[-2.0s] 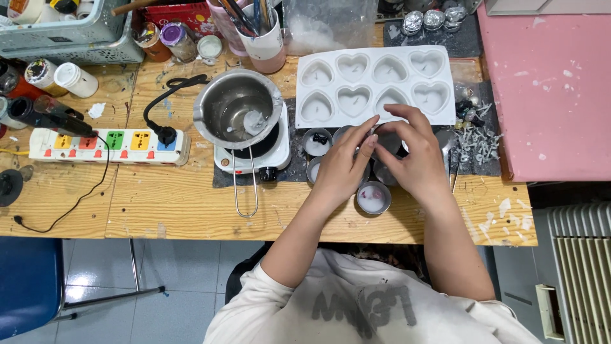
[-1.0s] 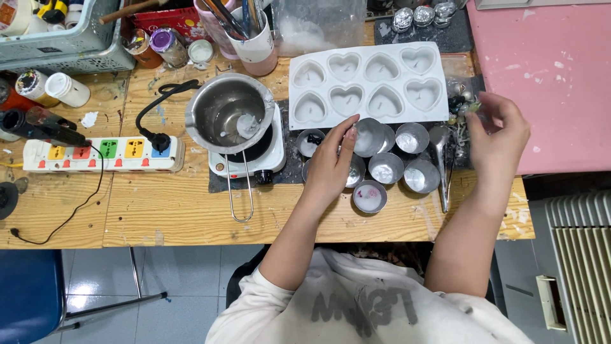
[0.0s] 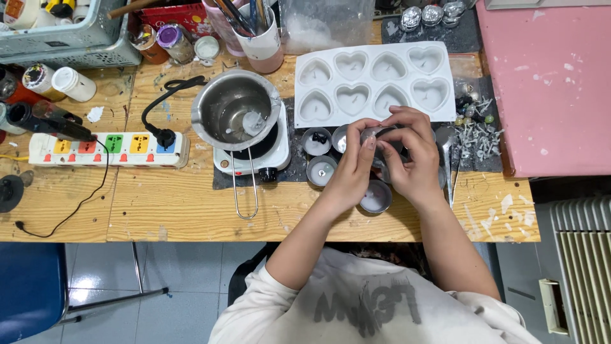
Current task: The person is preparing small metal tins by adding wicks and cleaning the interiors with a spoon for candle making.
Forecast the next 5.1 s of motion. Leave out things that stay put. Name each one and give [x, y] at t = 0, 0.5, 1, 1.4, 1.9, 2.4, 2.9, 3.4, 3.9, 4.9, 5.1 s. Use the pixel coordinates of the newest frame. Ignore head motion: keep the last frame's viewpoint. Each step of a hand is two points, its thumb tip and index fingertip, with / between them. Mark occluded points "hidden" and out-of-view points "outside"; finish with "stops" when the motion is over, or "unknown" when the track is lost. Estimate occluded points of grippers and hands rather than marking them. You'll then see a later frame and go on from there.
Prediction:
small metal tin with white wax residue: [376, 140] [368, 139] [366, 139] [355, 139] [364, 138] [365, 135] [380, 146] [409, 205] stops
small metal tin with pink-stained wax: [375, 197] [375, 197] [375, 197] [375, 197] [375, 197] [375, 197] [375, 197] [375, 197] [375, 197] [381, 196] [380, 177]
left hand: [369, 139]/[377, 126] [369, 139]/[372, 125] [374, 144]/[364, 121] [340, 126]/[355, 118] [345, 125]/[362, 118] [345, 124]/[361, 117] [364, 134]/[380, 128] [383, 168]/[376, 161] [366, 197]/[361, 189] [357, 183]/[355, 173] [353, 165]/[358, 161]
right hand: [379, 143]/[382, 140] [378, 140]/[383, 140] [373, 150]/[378, 144] [382, 153]/[381, 158] [398, 139]/[397, 135] [477, 128]/[486, 121] [395, 173]/[403, 127] [414, 227]/[412, 186] [397, 217]/[397, 183] [374, 215]/[387, 174] [372, 198]/[395, 154]

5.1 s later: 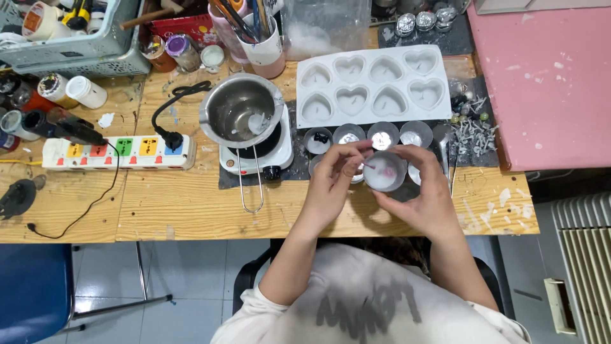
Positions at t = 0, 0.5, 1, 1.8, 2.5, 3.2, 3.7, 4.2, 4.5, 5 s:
small metal tin with pink-stained wax: [384, 171] [385, 161] [389, 156] [366, 149] [371, 160] [387, 169] [378, 160] [373, 155] [370, 164] [370, 197]
left hand: [357, 160]/[362, 156] [381, 154]/[381, 151] [387, 154]/[386, 151] [386, 167]/[362, 131] [382, 174]/[374, 138] [396, 182]/[392, 145] [389, 178]/[379, 136] [391, 171]/[367, 133] [386, 185]/[367, 145] [374, 219]/[373, 182]
right hand: [375, 193]/[398, 148] [378, 183]/[385, 154] [389, 166]/[393, 159] [480, 119]/[482, 111] [375, 161]/[381, 151] [390, 159]/[388, 143] [389, 156]/[391, 135] [495, 114]/[504, 106] [461, 126]/[473, 112] [398, 216]/[401, 170]

